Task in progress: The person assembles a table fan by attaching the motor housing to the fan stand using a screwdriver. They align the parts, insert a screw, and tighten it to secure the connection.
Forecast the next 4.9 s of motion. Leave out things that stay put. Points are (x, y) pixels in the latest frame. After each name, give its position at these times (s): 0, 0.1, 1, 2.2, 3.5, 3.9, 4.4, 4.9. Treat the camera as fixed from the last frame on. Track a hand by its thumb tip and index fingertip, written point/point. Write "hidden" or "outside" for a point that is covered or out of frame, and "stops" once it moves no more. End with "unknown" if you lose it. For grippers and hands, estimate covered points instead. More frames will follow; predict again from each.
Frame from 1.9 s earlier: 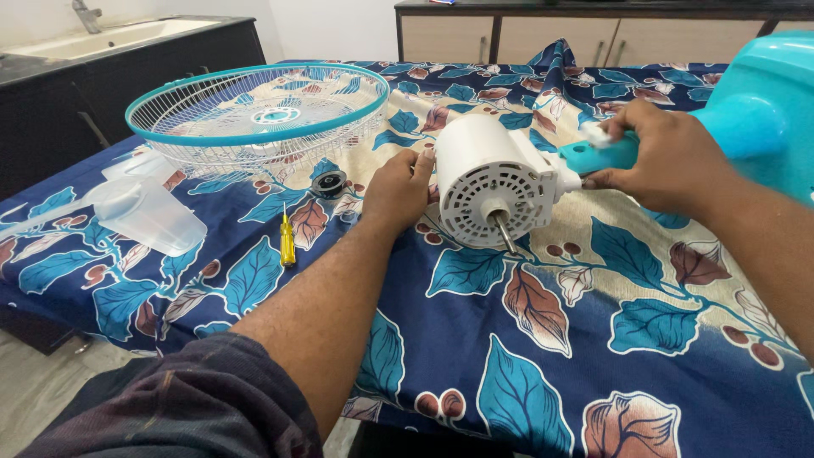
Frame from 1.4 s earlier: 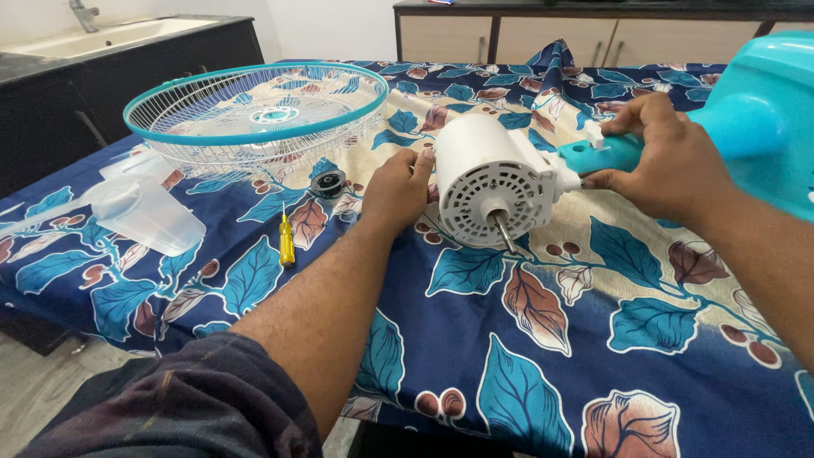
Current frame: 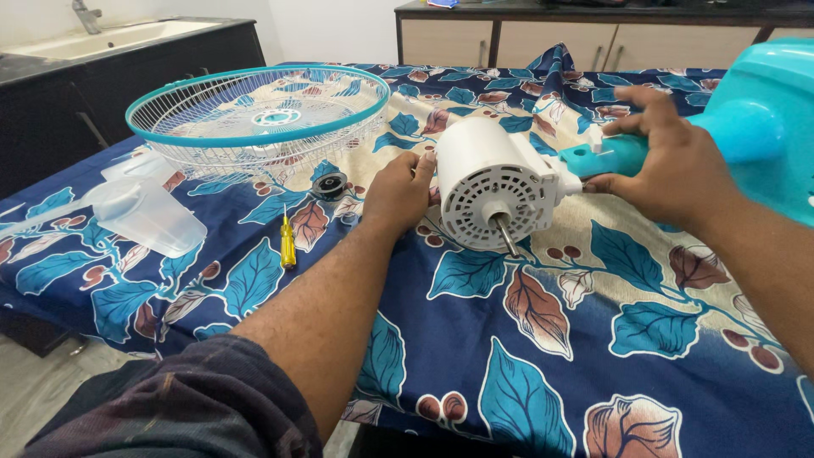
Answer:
teal table fan body with white motor housing: (588, 162) (588, 162) (587, 162) (591, 165) (593, 170) (607, 178) (601, 174) (601, 165)
left hand: (430, 154)/(423, 170) (431, 153)/(424, 168) (430, 155)/(422, 172) (429, 155)/(422, 174) (443, 148)/(408, 140) (529, 238)/(477, 161) (513, 245)/(472, 166) (513, 241)/(472, 164)
right hand: (586, 190)/(625, 108) (588, 195)/(595, 132) (585, 186)/(632, 123) (597, 148)/(583, 140) (611, 158)/(607, 136) (603, 206)/(610, 114) (603, 202)/(625, 130) (591, 185)/(630, 127)

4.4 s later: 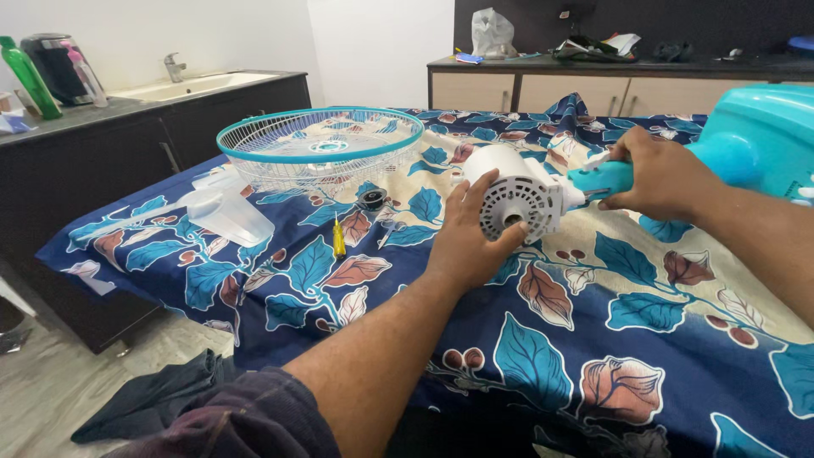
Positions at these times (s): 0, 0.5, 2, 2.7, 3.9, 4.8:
right hand: (601, 209)/(619, 152) (589, 193)/(621, 148) (596, 178)/(643, 196) (598, 174)/(627, 182) (579, 186)/(601, 151) (593, 201)/(595, 176)

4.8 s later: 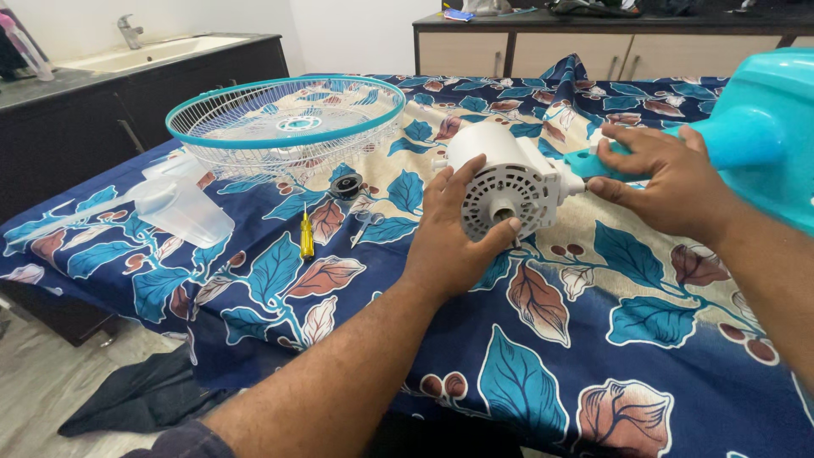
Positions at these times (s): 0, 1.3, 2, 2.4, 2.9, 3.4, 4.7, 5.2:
teal table fan body with white motor housing: (588, 164) (584, 164) (585, 164) (588, 165) (571, 167) (599, 162) stops
left hand: (512, 229)/(477, 160) (511, 229)/(478, 159) (511, 227)/(476, 157) (512, 229)/(476, 159) (511, 231)/(474, 159) (510, 232)/(475, 162) (510, 229)/(475, 158) (468, 224)/(438, 175)
right hand: (593, 190)/(595, 159) (602, 162)/(631, 148) (598, 146)/(596, 135) (632, 117)/(625, 123) (590, 157)/(590, 139) (642, 158)/(652, 117) (588, 199)/(598, 200) (564, 228)/(577, 224)

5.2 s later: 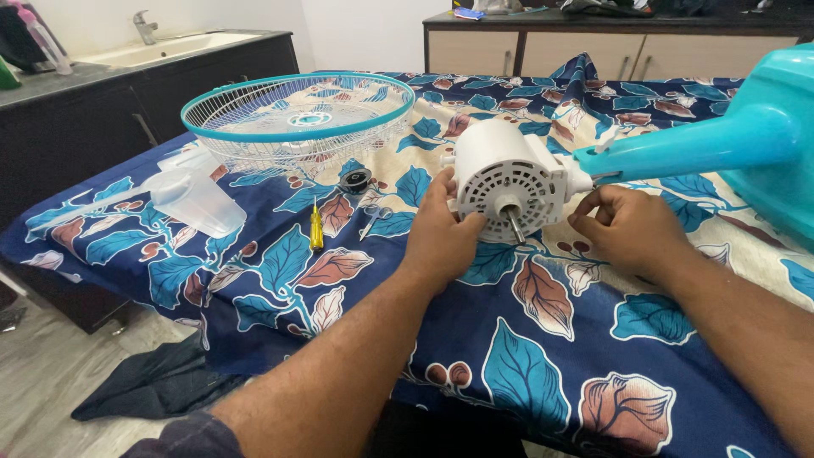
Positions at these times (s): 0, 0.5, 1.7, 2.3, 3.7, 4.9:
teal table fan body with white motor housing: (610, 159) (604, 160) (604, 160) (604, 160) (641, 126) (611, 148)
yellow screwdriver: (315, 226) hidden (508, 230) (334, 210) hidden hidden
left hand: (477, 218)/(448, 170) (376, 216)/(368, 203) (511, 227)/(504, 209) (343, 215)/(334, 200) (368, 224)/(361, 226) (348, 198)/(345, 200)
right hand: (572, 223)/(585, 220) (542, 254)/(576, 234) (550, 241)/(570, 204) (551, 233)/(564, 228) (530, 104)/(527, 106) (533, 216)/(545, 149)

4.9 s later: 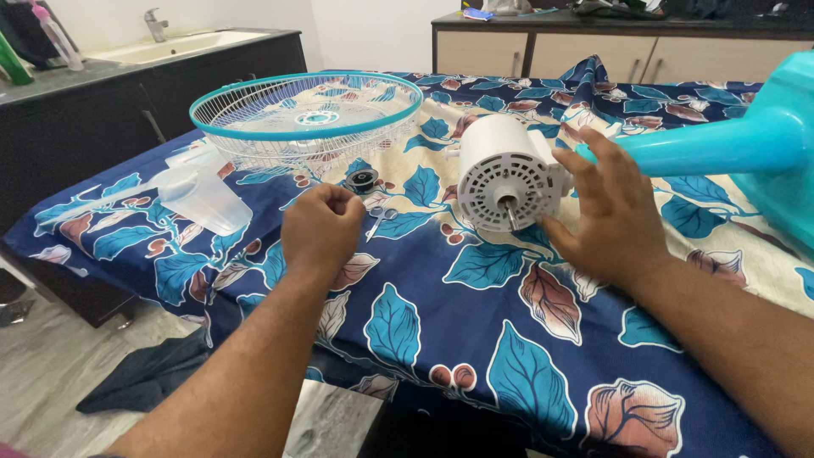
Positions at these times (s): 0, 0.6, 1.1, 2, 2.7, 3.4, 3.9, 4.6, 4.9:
teal table fan body with white motor housing: (630, 153) (631, 149) (639, 156) (647, 146) (604, 104) (649, 123) (681, 154) (687, 155) (662, 160)
white wing knob screw: (610, 131) (610, 131) (610, 131) (610, 131) (610, 131) (610, 131) (610, 131) (610, 131) (676, 132)
left hand: (356, 199)/(352, 202) (417, 152)/(406, 161) (488, 189)/(479, 200) (515, 181)/(520, 195) (478, 143)/(480, 158) (536, 160)/(541, 175) (565, 186)/(569, 211) (570, 187)/(578, 208) (572, 196)/(578, 210)
right hand: (546, 221)/(561, 153) (544, 232)/(559, 152) outside outside (667, 256)/(763, 142) outside outside (711, 174)/(754, 146) (658, 150)/(698, 134)

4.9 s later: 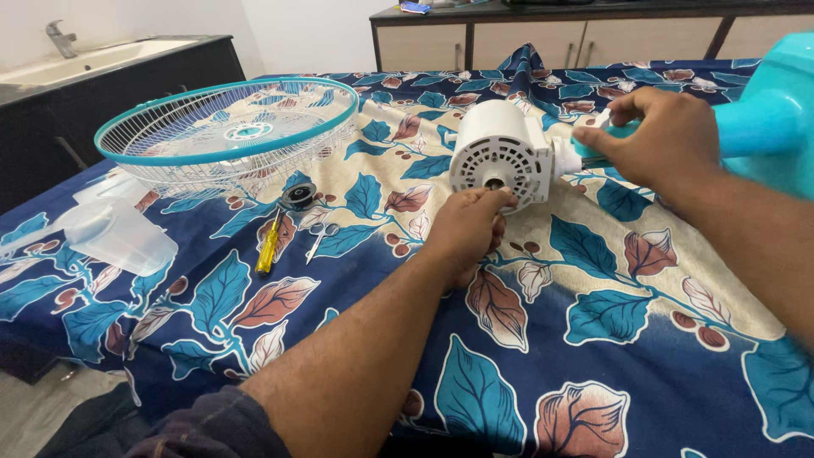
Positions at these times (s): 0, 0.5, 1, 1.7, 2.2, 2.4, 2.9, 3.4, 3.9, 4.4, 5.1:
white wing knob screw: (598, 121) (603, 121) (600, 121) (600, 116) (603, 118) (604, 116) (602, 117) (600, 120) (605, 117) (602, 118) (598, 93)
right hand: (586, 138)/(621, 118) (611, 119)/(597, 101) (609, 122)/(600, 116) (615, 122)/(613, 112) (594, 127)/(635, 116) (606, 125)/(630, 120) (592, 123)/(638, 106) (642, 110)/(653, 102) (600, 125)/(612, 116) (602, 123)/(607, 113) (590, 99)/(594, 97)

